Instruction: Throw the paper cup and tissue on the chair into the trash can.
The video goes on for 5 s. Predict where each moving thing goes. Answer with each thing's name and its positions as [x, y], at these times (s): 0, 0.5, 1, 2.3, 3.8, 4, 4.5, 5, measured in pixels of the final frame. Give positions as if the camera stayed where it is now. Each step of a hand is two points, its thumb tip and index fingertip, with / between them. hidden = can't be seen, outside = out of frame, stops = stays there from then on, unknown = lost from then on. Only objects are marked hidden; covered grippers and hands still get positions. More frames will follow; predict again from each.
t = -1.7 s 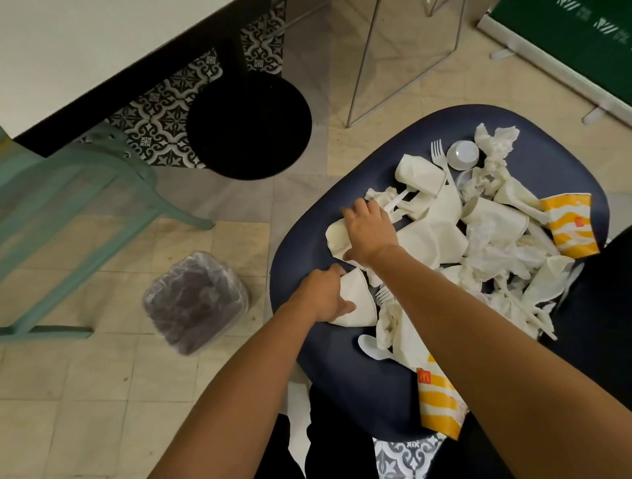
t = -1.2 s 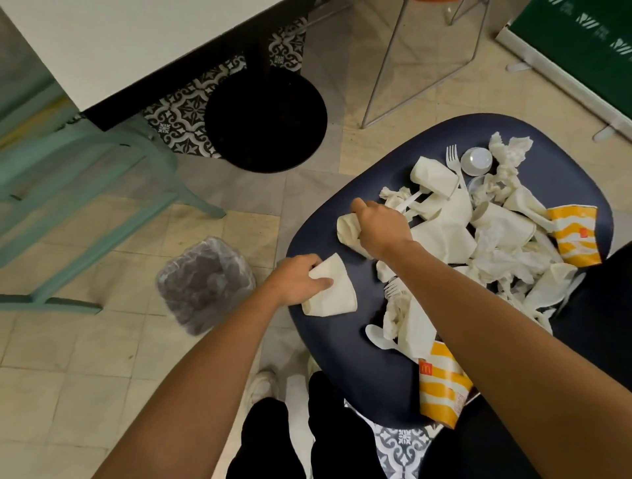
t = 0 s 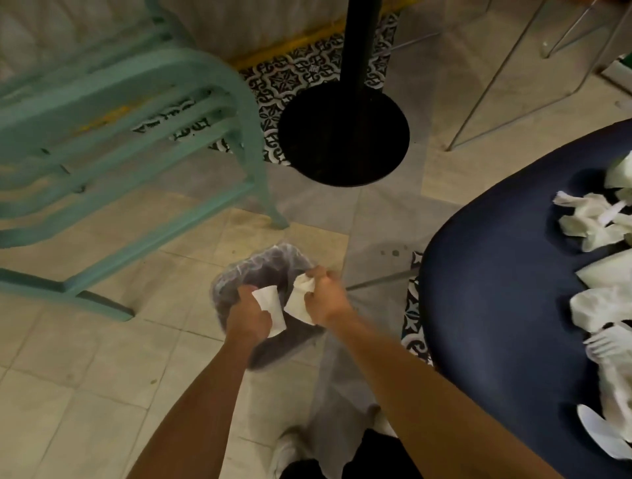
flattened white paper cup: [270, 309] [276, 295] hidden hidden hidden hidden hidden hidden
crushed white paper cup: [301, 299] [288, 304] [288, 304] [288, 304] [288, 304] [288, 304] [288, 304] hidden
small crumpled white tissue: [595, 308] [595, 308] [595, 308] [592, 278] [587, 311] [559, 297] [446, 288] [259, 314]
flattened white paper cup: outside outside outside outside outside [619, 361] [523, 273] [314, 309]
left hand: [266, 310]/[251, 290] [274, 303]/[264, 282] [333, 280]/[321, 258] outside/[608, 249] outside/[606, 305] [583, 304]/[566, 285] [453, 281]/[454, 262] [259, 311]/[269, 307]
right hand: [312, 293]/[309, 273] [309, 296]/[313, 272] [377, 273]/[374, 240] outside/[624, 271] outside outside [561, 305]/[543, 255] [318, 307]/[303, 293]

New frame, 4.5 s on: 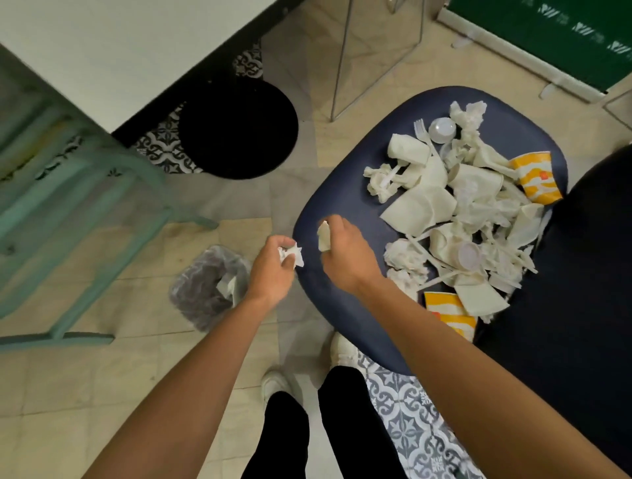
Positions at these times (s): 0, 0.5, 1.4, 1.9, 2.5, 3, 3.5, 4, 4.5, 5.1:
small crumpled white tissue: [291, 256] [201, 304] hidden hidden hidden hidden hidden hidden hidden hidden
flattened white paper cup: [324, 236] [241, 287] [228, 293] stops
crumpled white tissue: [405, 283] [405, 283] [405, 283] [405, 283] [405, 283] [398, 282] [382, 249] [377, 237] [397, 233] hidden
crumpled white tissue wad: [404, 255] [404, 255] [404, 255] [404, 255] [404, 255] [404, 255] [401, 258] [394, 257] [418, 249] [431, 254]
white plastic fork: [397, 250] [397, 250] [397, 250] [397, 250] [397, 250] [397, 250] [397, 250] [397, 250] [407, 239] [408, 241]
left hand: [288, 253]/[290, 241] [201, 302]/[207, 297] [226, 294]/[217, 282] [262, 270]/[252, 260] [363, 272]/[352, 254] [386, 275]/[375, 259] [388, 248]/[392, 239] [377, 241]/[385, 235] [406, 238]/[401, 233] [419, 258]/[405, 232]
right hand: [332, 251]/[325, 227] [237, 286]/[226, 281] [237, 290]/[237, 272] [296, 263]/[295, 239] [396, 285]/[403, 261] [403, 288]/[395, 272] [392, 268]/[393, 243] [399, 273]/[405, 247] [442, 251]/[434, 236] [436, 254]/[437, 259]

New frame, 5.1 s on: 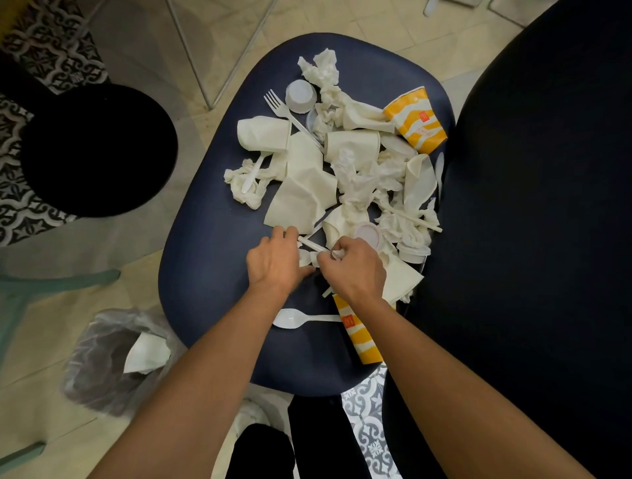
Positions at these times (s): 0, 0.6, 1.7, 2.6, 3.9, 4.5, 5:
crumpled white tissue wad: [318, 258] [325, 260] [183, 302] [135, 343] [146, 354] stops
white plastic fork: [308, 237] [303, 241] [136, 342] [109, 367] hidden [142, 346] [142, 346]
white plastic spoon: [301, 318] [301, 318] [301, 318] [301, 318] [301, 318] [301, 318] [324, 317]
yellow striped paper box: [358, 331] [358, 331] [358, 331] [358, 331] [358, 331] [349, 301] [355, 305]
left hand: [315, 260]/[292, 235] [294, 260]/[282, 253] [131, 370]/[131, 369] [122, 374]/[127, 378] [151, 336]/[136, 320] [311, 316]/[309, 292] [307, 315]/[320, 304]
right hand: [326, 254]/[330, 258] [329, 257]/[325, 250] [153, 339]/[150, 323] [116, 374]/[112, 348] [193, 322]/[196, 303] [343, 304]/[349, 284] [348, 316]/[371, 289]

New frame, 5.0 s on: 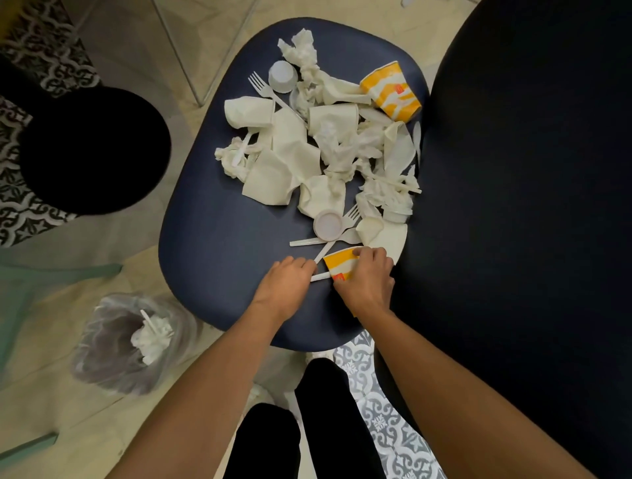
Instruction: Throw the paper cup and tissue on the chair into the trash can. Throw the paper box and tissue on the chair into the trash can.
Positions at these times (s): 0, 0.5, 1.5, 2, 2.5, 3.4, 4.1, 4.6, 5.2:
white plastic spoon: [316, 278] [258, 271] [268, 269] [220, 284] hidden hidden hidden hidden hidden
yellow striped paper box: [345, 267] [347, 267] [349, 264] [331, 268] [264, 260] [107, 331] [138, 344] [140, 340] [145, 335]
white plastic fork and spoon: [332, 240] [332, 241] [334, 237] [302, 250] [215, 267] [103, 360] [110, 338] [121, 330] [127, 331]
left hand: [299, 276]/[312, 266] [313, 250]/[304, 247] [318, 250]/[309, 246] [274, 266]/[274, 260] [181, 299]/[180, 294] [91, 376]/[91, 381] [104, 346]/[103, 352] [121, 340]/[109, 334] [111, 315]/[101, 306]
right hand: [338, 275]/[358, 249] [334, 290]/[366, 256] [331, 297]/[382, 247] [315, 305]/[363, 250] [250, 301]/[297, 238] [114, 369]/[124, 304] [143, 355]/[139, 312] [144, 351]/[141, 313] [148, 329]/[150, 296]

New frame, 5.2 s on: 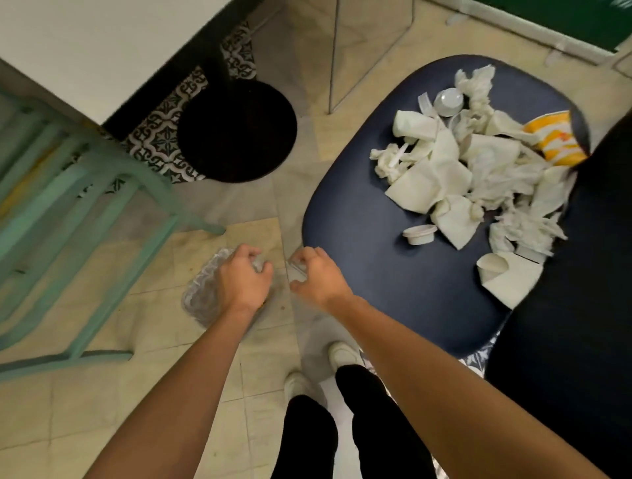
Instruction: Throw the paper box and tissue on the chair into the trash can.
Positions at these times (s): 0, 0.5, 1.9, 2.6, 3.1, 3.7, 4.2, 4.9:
small plastic sauce cup: [420, 234] [420, 234] [406, 234] [404, 247] [409, 256] hidden hidden hidden
crushed white paper cup: [457, 220] [457, 220] [443, 221] [443, 262] [443, 265] [439, 228] [445, 230] [419, 226]
flattened white paper cup: [510, 277] [510, 277] [510, 277] [510, 277] [510, 277] [510, 277] [502, 273] [468, 262]
left hand: [266, 260]/[258, 250] [365, 222]/[357, 212] [426, 233]/[426, 213] [420, 250]/[425, 231] [446, 260]/[433, 223] [426, 229]/[411, 229] [434, 233]/[420, 231] [409, 231]/[392, 234]
right hand: [291, 281]/[295, 255] [392, 249]/[399, 228] [435, 238]/[465, 197] [440, 291]/[454, 245] [451, 260]/[447, 245] [467, 216]/[477, 203] [483, 293]/[504, 254] [438, 272]/[455, 251]

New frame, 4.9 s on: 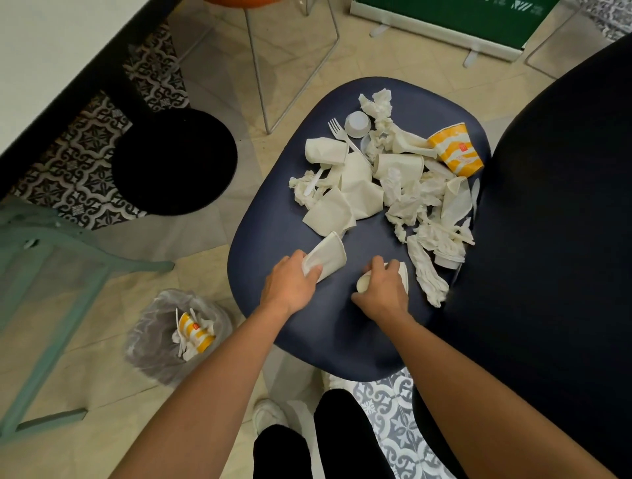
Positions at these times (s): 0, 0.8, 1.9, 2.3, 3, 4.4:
crushed white paper cup: [325, 257] [169, 328] [180, 327] [175, 332] stops
flattened white paper cup: [382, 279] [190, 316] [193, 325] [194, 333] stops
wide flattened white paper cup: [329, 213] [329, 213] [329, 213] [329, 213] [329, 213] [321, 225]
left hand: [319, 261]/[305, 265] [151, 351]/[141, 352] [172, 344]/[164, 341] [177, 342]/[161, 335] [218, 293]/[205, 281] [326, 227]/[310, 201]
right hand: [356, 294]/[370, 270] [171, 341]/[173, 302] [196, 348]/[185, 324] [194, 348]/[187, 323] [230, 279]/[232, 266] [322, 227]/[335, 209]

